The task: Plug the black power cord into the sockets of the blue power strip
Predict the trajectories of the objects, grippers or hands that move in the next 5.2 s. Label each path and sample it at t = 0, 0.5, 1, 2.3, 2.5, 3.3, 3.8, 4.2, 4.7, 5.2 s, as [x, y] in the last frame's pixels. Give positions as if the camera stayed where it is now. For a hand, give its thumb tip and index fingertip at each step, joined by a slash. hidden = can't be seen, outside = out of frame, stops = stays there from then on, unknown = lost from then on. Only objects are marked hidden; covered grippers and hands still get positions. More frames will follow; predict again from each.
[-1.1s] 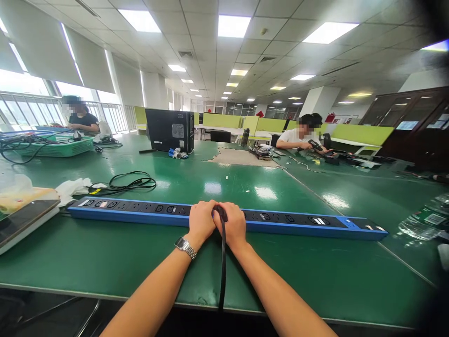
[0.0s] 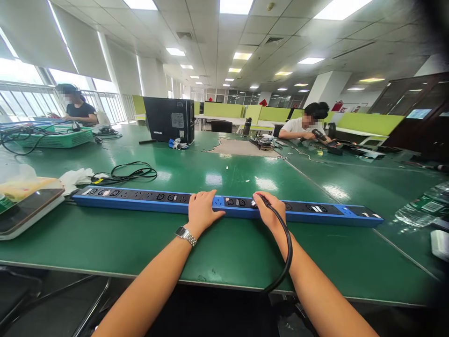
black power cord: [288, 238] [274, 238] [272, 238] [273, 238] [273, 238] [246, 237] [227, 238] [230, 239] [227, 238] [227, 239]
left hand: [223, 211]/[217, 192] [223, 211]/[216, 190] [223, 211]/[216, 191] [223, 210]/[217, 192] [223, 211]/[217, 192] [220, 210]/[216, 191] [213, 204]/[214, 188] [215, 204]/[214, 188] [214, 203]/[214, 188] [219, 205]/[222, 194]
right hand: [256, 196]/[254, 195] [249, 196]/[249, 198] [251, 198]/[251, 199] [250, 199]/[252, 199] [250, 199]/[252, 199] [220, 194]/[222, 198] [214, 197]/[220, 199] [218, 198]/[217, 196] [217, 202]/[215, 197] [229, 206]/[227, 197]

